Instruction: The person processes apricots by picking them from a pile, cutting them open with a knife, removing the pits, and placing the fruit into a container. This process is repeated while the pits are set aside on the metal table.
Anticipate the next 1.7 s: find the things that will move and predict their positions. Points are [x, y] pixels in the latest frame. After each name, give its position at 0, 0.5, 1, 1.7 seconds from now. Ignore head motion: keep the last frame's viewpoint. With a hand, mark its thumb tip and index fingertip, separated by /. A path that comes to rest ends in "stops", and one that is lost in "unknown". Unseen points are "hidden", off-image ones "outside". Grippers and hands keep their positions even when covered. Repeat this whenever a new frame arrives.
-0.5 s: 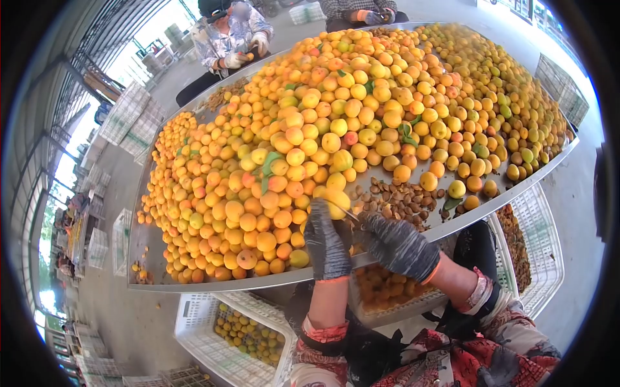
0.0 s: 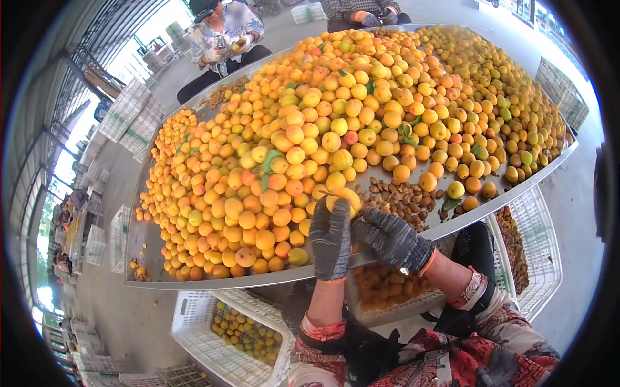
yellow-orange apricot: [344, 202] [337, 207] [347, 206] [355, 210]
small knife with red handle: [359, 219] [354, 219] [363, 222] [375, 190]
left hand: [339, 204]/[335, 197] [325, 201]/[332, 203] [340, 202]/[342, 203] [342, 210]/[343, 199]
right hand: [364, 241]/[355, 223] [363, 240]/[359, 223] [370, 240]/[362, 224] [349, 235]/[354, 191]

